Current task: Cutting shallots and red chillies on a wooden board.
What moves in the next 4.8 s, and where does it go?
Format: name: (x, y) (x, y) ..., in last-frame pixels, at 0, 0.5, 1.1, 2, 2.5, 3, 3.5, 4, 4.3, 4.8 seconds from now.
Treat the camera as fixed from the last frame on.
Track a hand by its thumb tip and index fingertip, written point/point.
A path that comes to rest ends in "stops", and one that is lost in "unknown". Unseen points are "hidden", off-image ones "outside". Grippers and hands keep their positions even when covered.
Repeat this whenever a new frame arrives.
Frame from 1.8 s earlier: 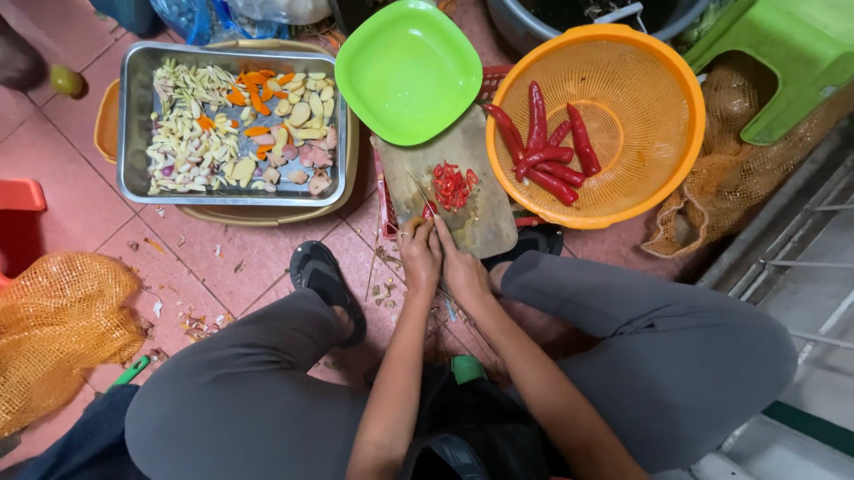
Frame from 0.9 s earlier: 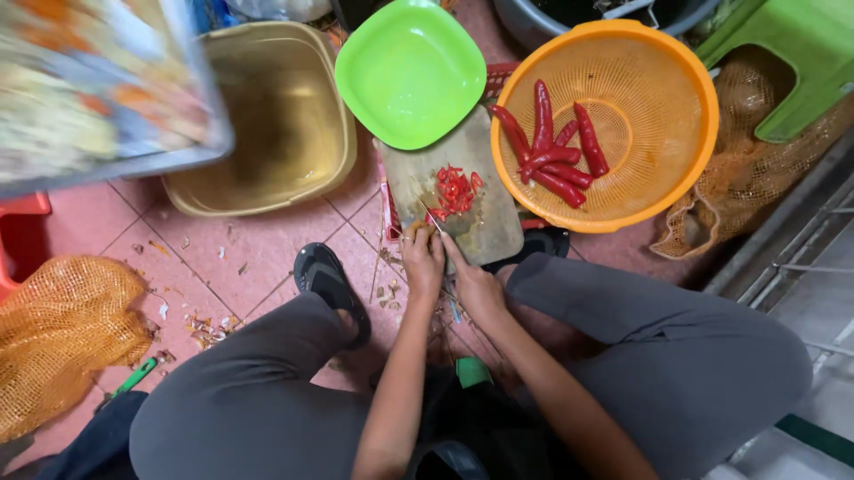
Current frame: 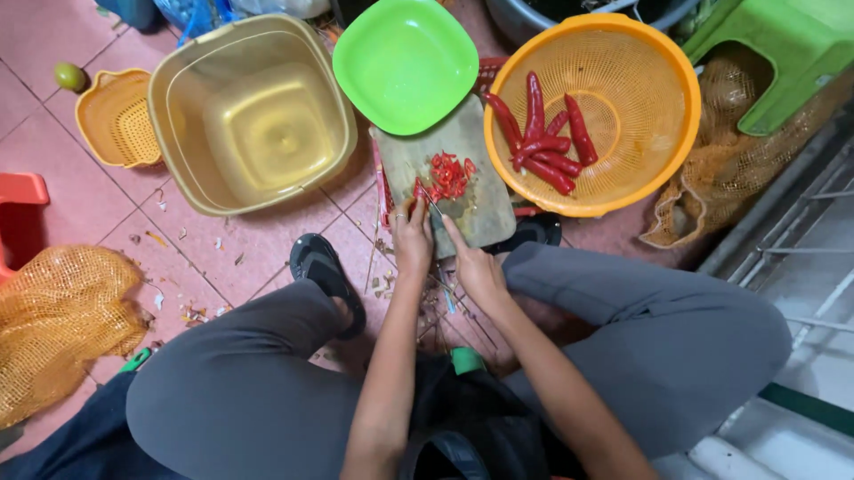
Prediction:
kitchen knife: (435, 209) (445, 231) (417, 186) (442, 218) (422, 194) (436, 215) (435, 211) (429, 205) (423, 198) (435, 216)
right hand: (463, 257)/(450, 216) (474, 275)/(468, 236) (447, 238)/(431, 198) (468, 271)/(460, 230) (451, 251)/(438, 210) (463, 265)/(451, 225) (461, 262)/(452, 222) (454, 262)/(446, 220) (453, 258)/(442, 216) (461, 262)/(452, 226)

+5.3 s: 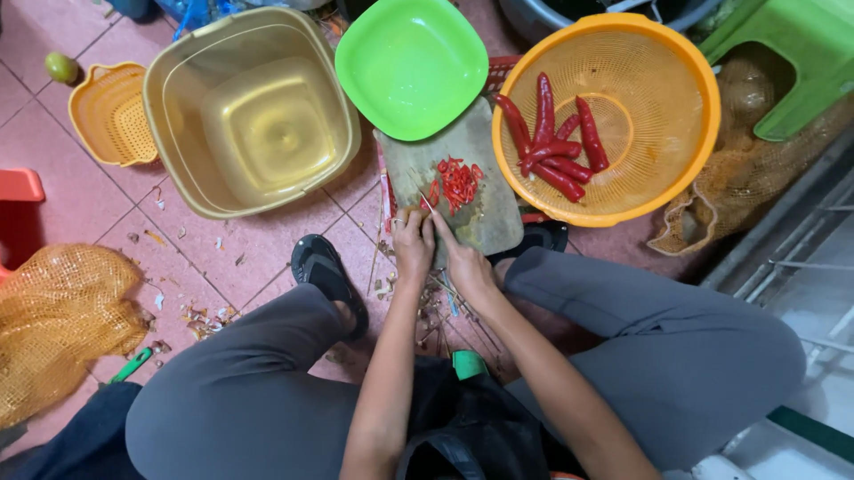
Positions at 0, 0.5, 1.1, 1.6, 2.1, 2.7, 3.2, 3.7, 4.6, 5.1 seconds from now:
kitchen knife: (426, 201) (438, 223) (448, 243) (445, 232) (433, 217) (431, 218) (453, 236) (433, 222) (454, 221) (432, 221)
right hand: (456, 256)/(441, 214) (467, 272)/(457, 233) (477, 290)/(470, 254) (460, 258)/(472, 263) (455, 253)/(460, 250) (450, 252)/(457, 251) (473, 276)/(480, 278) (453, 259)/(460, 248) (473, 248)/(482, 251) (446, 255)/(455, 257)

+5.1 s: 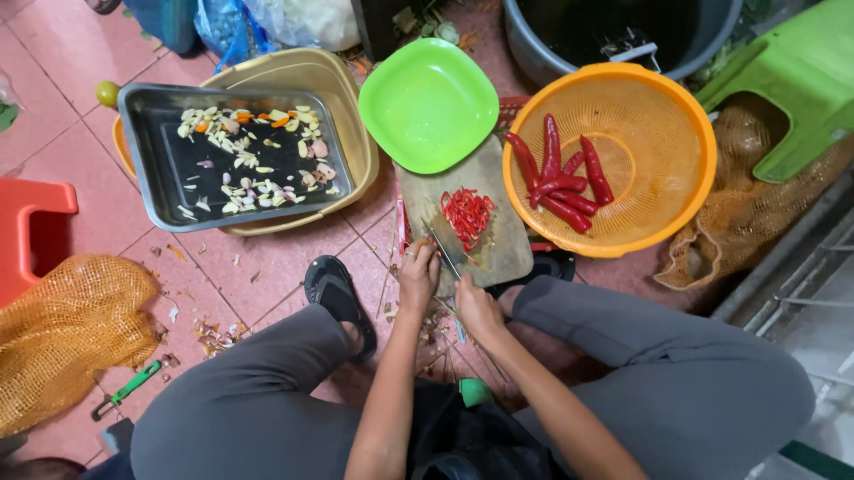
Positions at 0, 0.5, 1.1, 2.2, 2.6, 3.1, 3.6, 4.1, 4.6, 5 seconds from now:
kitchen knife: (444, 249) (466, 258) (457, 265) (461, 257) (461, 256) (463, 248) (440, 254) (451, 211) (467, 213) (467, 220)
steel tray of sliced aromatics: (236, 156) (236, 156) (236, 156) (218, 153) (221, 140) (255, 136) stops
long red chilli: (523, 159) (523, 159) (523, 159) (523, 159) (523, 159) (523, 159) (523, 159) (523, 159) (508, 134) (502, 133)
left hand: (435, 253)/(433, 247) (439, 255)/(437, 249) (439, 254)/(439, 246) (12, 309)/(17, 265) (165, 238)/(181, 232) (189, 206)/(216, 228) (259, 241)/(287, 249) (340, 224)/(361, 234) (506, 147)/(514, 129) (498, 121)/(494, 121)
right hand: (457, 284)/(465, 285) (483, 296)/(490, 300) (468, 298)/(475, 300) (474, 289)/(481, 292) (473, 288)/(480, 292) (476, 281)/(482, 284) (463, 283)/(475, 279) (469, 239)/(480, 232) (463, 235)/(478, 225) (474, 241)/(485, 240)

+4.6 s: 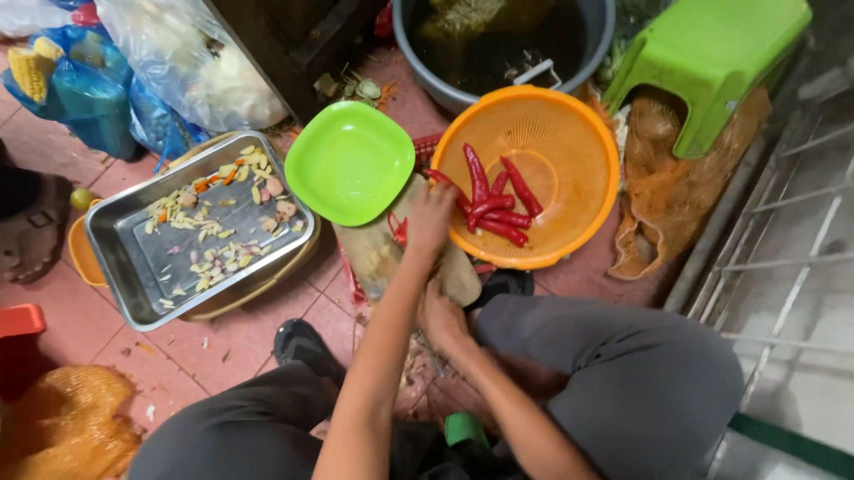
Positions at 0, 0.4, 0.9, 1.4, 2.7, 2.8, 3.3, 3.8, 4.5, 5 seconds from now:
kitchen knife: (424, 272) (426, 279) (416, 290) (421, 303) (417, 306) (425, 300) (411, 308) (404, 304) (396, 293) (412, 315)
long red chilli: (451, 191) (447, 189) (329, 335) (387, 295) (389, 291) (390, 293) (391, 291) (391, 290) (391, 286) (392, 296)
left hand: (446, 206)/(450, 188) (435, 183)/(432, 183) (301, 340)/(286, 317) (392, 303)/(383, 288) (394, 303)/(388, 294) (394, 306)/(389, 292) (391, 302)/(388, 292) (391, 303)/(387, 295) stops
right hand: (424, 295)/(438, 282) (436, 299)/(446, 296) (434, 325)/(445, 314) (437, 337)/(443, 329) (444, 336)/(448, 334) (443, 331)/(450, 329) (432, 338)/(439, 338) (428, 335)/(431, 330) (423, 323)/(424, 320) (436, 347)/(441, 345)

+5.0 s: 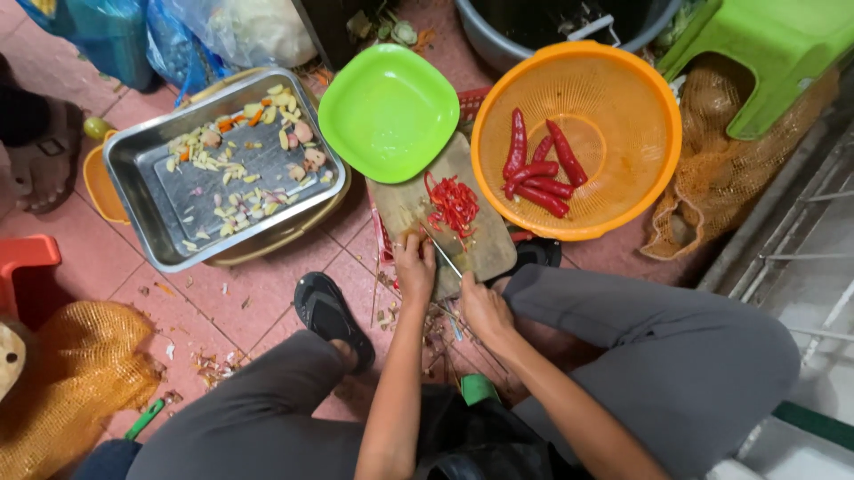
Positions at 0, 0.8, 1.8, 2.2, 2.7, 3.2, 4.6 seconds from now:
long red chilli: (424, 236) (426, 239) (423, 240) (421, 234) (423, 236) (421, 239) (435, 272)
left hand: (427, 244)/(422, 239) (426, 247)/(424, 237) (425, 252)/(421, 246) (425, 250)/(421, 244) (426, 249)/(421, 241) (425, 249)/(420, 238) (435, 279)/(430, 267)

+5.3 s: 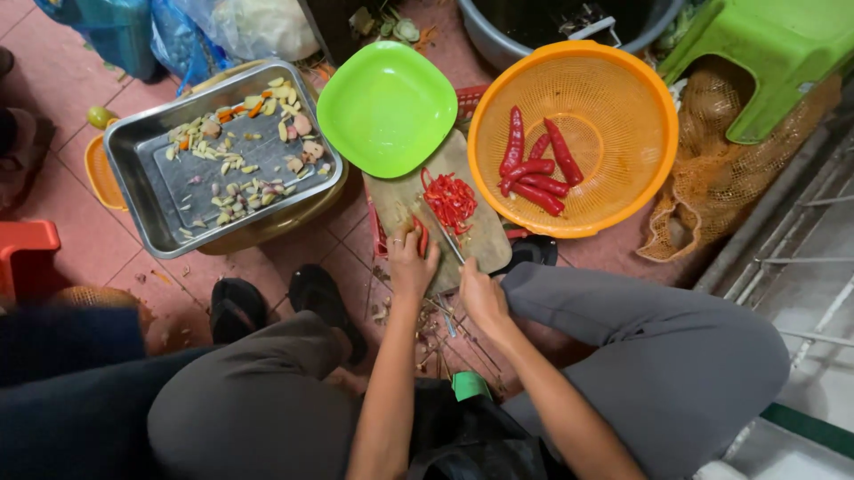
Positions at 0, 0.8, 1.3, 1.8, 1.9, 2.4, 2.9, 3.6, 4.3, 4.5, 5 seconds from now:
kitchen knife: (448, 240) (425, 228) (443, 249) (438, 247) (447, 262) (442, 253) (432, 243) (424, 237) (441, 236) (445, 234) (431, 227)
long red chilli: (420, 236) (417, 224) (417, 235) (416, 237) (415, 242) (416, 234) (417, 225) (415, 236) (420, 246) (428, 228) (429, 221)
left hand: (427, 237)/(418, 227) (421, 233)/(417, 225) (421, 235)/(416, 229) (419, 236)/(415, 229) (420, 236)/(415, 230) (419, 243)/(414, 235) (420, 243)/(417, 235) (420, 245)/(415, 239) (424, 256)/(417, 246) (431, 238)/(427, 232) (431, 236)/(429, 225)
right hand: (461, 268)/(470, 271) (449, 260)/(451, 255) (465, 285)/(470, 283) (461, 277)/(463, 274) (468, 288)/(472, 284) (464, 282)/(468, 279) (455, 275)/(458, 271) (448, 268)/(451, 265) (460, 265)/(466, 263) (461, 264)/(469, 263) (455, 261)/(458, 260)

